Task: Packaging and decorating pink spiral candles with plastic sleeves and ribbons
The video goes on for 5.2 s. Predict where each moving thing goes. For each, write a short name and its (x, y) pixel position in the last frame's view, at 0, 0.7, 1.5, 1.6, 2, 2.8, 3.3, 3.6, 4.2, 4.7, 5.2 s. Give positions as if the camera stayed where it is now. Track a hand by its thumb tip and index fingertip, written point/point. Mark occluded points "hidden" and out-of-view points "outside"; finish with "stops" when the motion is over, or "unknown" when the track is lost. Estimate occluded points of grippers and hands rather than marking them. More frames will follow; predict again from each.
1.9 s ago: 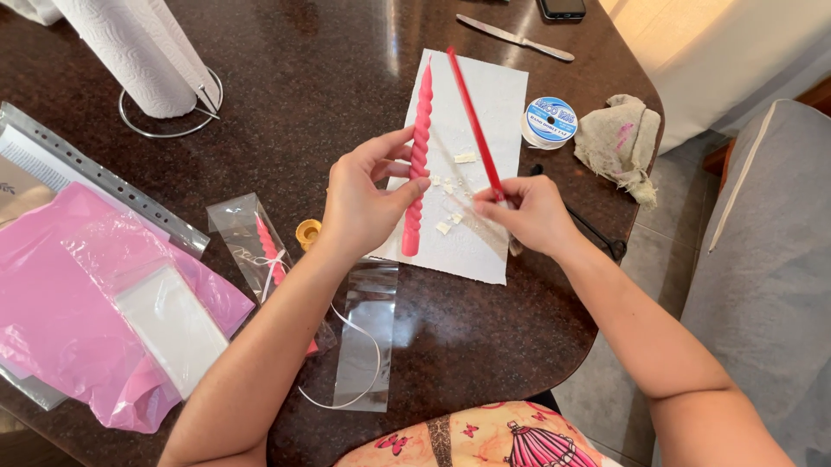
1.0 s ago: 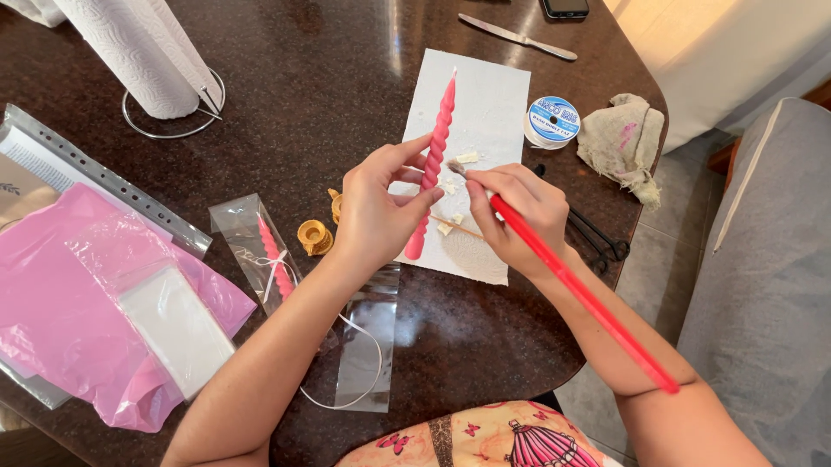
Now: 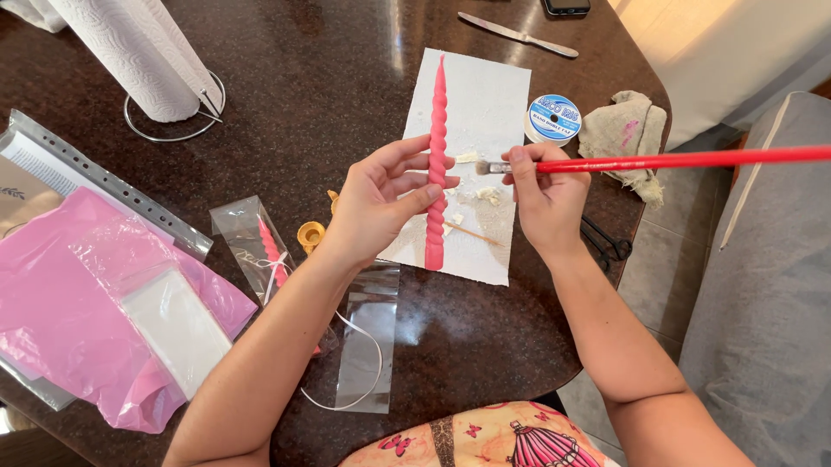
pink spiral candle: (438, 163) (437, 162) (414, 151) (412, 157) (435, 269) (421, 300) (422, 302) (422, 302) (422, 302) (477, 271) (480, 299)
red paintbrush: (656, 161) (579, 229) (488, 111) (490, 118) stops
thin white ribbon piece: (380, 365) (380, 365) (380, 365) (380, 365) (380, 365) (380, 365) (380, 365) (360, 369) (358, 346) (389, 347) (422, 338)
left hand: (443, 191)/(437, 138) (442, 191)/(438, 139) (414, 178)/(407, 124) (415, 186)/(407, 132) (428, 284)/(414, 240) (397, 371)/(389, 316) (342, 353)/(332, 341) (341, 315)/(324, 310) (378, 300)/(380, 287) (400, 281)/(399, 266) (399, 279)/(386, 273)
right hand: (517, 148)/(508, 161) (495, 158)/(496, 146) (478, 132)/(487, 119) (454, 189)/(452, 188) (438, 316)/(446, 318) (427, 334)/(445, 342) (435, 327)/(463, 326) (446, 277)/(458, 275) (424, 291)/(439, 279) (472, 283)/(484, 285) (480, 309)/(494, 309)

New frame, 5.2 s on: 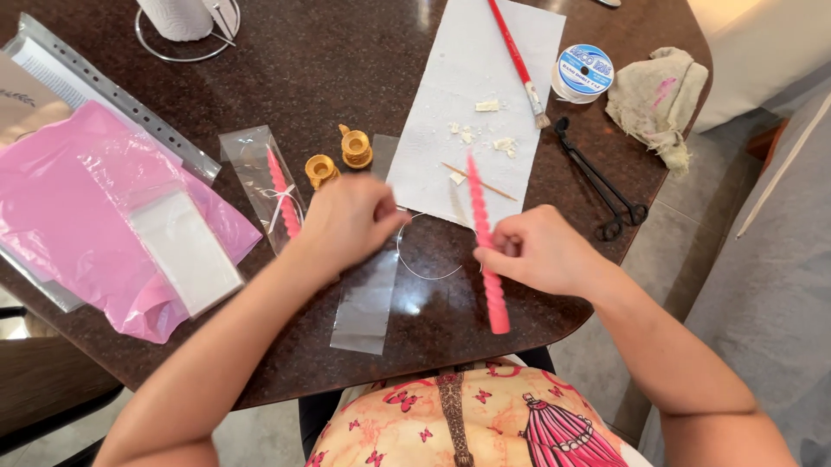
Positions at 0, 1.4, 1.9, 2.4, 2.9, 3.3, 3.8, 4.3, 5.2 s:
pink spiral candle: (484, 244) (424, 256) stops
thin white ribbon piece: (422, 275) (440, 224) (438, 221) (424, 217) (433, 220) (433, 226) (424, 215) (422, 212) (425, 222)
left hand: (405, 221)/(392, 214) (404, 225)/(408, 220) (391, 229)/(394, 225) (419, 220)/(414, 223) (415, 212)/(407, 222) (393, 216)/(389, 226) (427, 223)/(419, 232) (425, 225)/(425, 227) (415, 236)/(430, 210)
right hand: (482, 256)/(497, 258) (436, 244)/(460, 248) (460, 242)/(469, 243) (436, 200)/(442, 206) (451, 222)/(454, 220) (472, 234)/(473, 237) (425, 210)/(430, 217) (419, 200)/(422, 191) (432, 232)/(435, 217)

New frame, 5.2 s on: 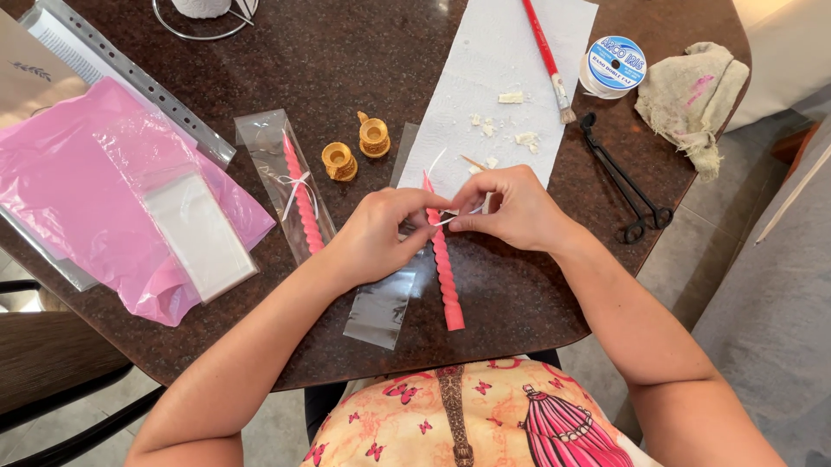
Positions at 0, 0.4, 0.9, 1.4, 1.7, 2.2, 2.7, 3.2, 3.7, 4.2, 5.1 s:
left hand: (432, 231)/(449, 205) (429, 224)/(447, 202) (424, 227)/(442, 209) (423, 225)/(442, 216) (431, 223)/(450, 213) (433, 214)/(451, 212) (431, 210)/(448, 203) (434, 223)/(444, 204) (431, 212)/(448, 204) (429, 256)/(437, 166) (428, 216)/(436, 185)
right hand: (448, 228)/(453, 212) (442, 221)/(443, 207) (454, 225)/(454, 216) (450, 239)/(475, 232) (438, 283)/(462, 287) (439, 272)/(466, 279) (439, 220)/(466, 202) (457, 200)/(461, 205) (446, 209)/(444, 218) (447, 209)/(449, 214) (441, 209)/(444, 202)

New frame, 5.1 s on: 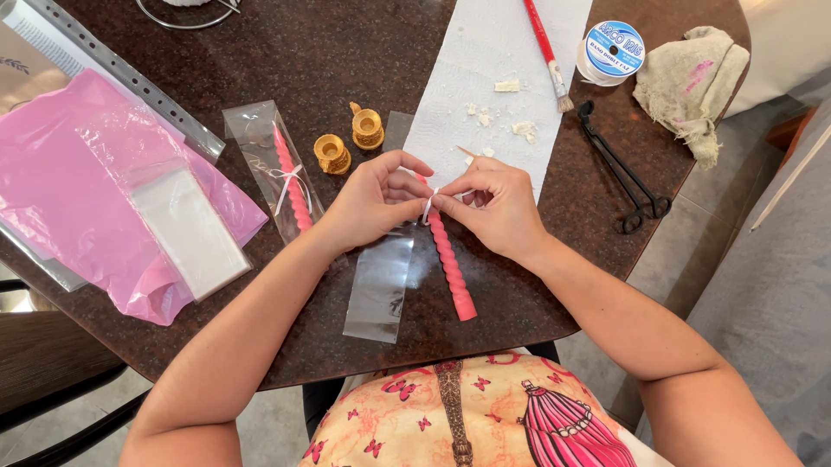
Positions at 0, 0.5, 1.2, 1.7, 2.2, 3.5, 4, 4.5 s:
left hand: (424, 207)/(431, 175) (423, 203)/(424, 206) (404, 211)/(395, 216) (387, 215)/(374, 218) (397, 221)/(387, 213) (427, 220)/(426, 213) (419, 213)/(426, 214) (401, 208)/(398, 209)
right hand: (437, 199)/(440, 192) (447, 215)/(452, 212) (457, 217)/(468, 212) (472, 216)/(482, 212) (469, 224)/(481, 214) (438, 214)/(432, 204) (436, 221)/(430, 211) (438, 214)/(435, 210)

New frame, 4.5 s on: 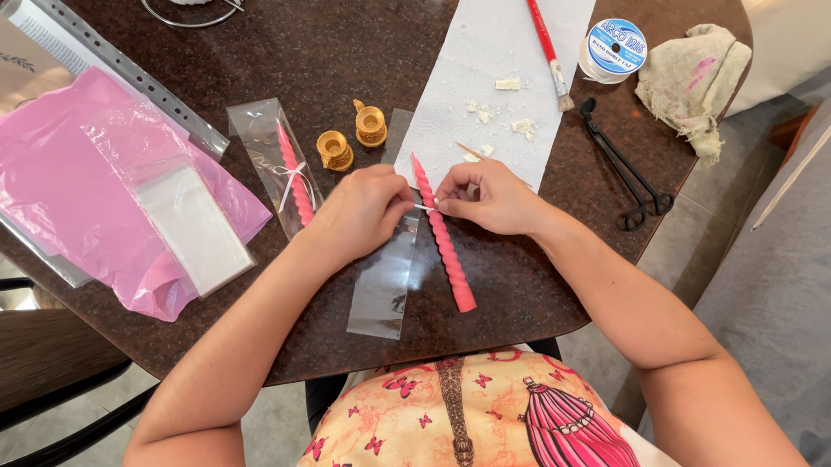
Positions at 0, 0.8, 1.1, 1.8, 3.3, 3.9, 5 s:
left hand: (404, 205)/(401, 206) (420, 187)/(416, 190) (406, 184)/(400, 182) (422, 208)/(415, 217) (429, 210)/(424, 204) (424, 213)/(414, 203) (396, 188)/(398, 184)
right hand: (441, 210)/(437, 207) (435, 211)/(435, 210) (435, 215)/(435, 211) (434, 207)/(433, 205) (434, 213)/(433, 208) (435, 208)/(434, 203) (454, 209)/(465, 212)

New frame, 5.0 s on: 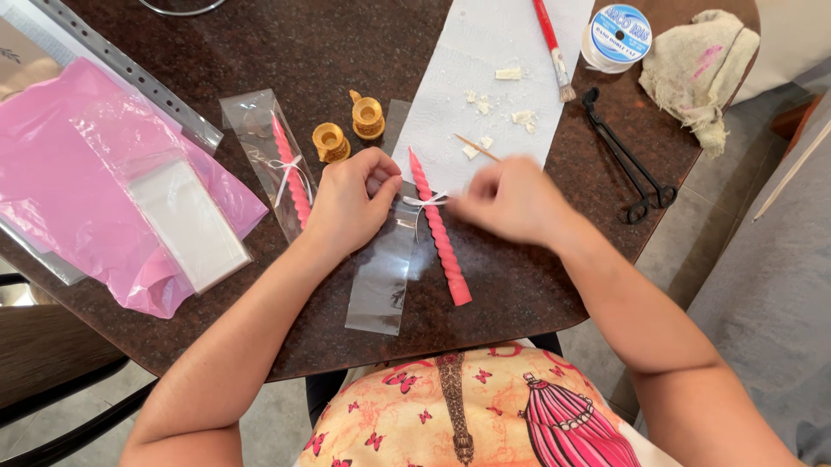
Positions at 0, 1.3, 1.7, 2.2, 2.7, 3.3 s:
pink spiral candle: (438, 230) (413, 175) (412, 174) (408, 175) (426, 196) (440, 175)
thin white ribbon piece: (427, 202) (417, 165) (413, 166) (408, 164) (428, 182) (444, 166)
left hand: (393, 181)/(396, 177) (428, 178)/(416, 153) (426, 177)/(415, 152) (425, 176)/(414, 152) (437, 199)/(408, 183) (423, 184)/(414, 189)
right hand: (453, 202)/(464, 205) (435, 172)/(436, 163) (430, 174)/(436, 174) (434, 179)/(443, 174) (429, 190)/(420, 179) (438, 170)/(442, 165)

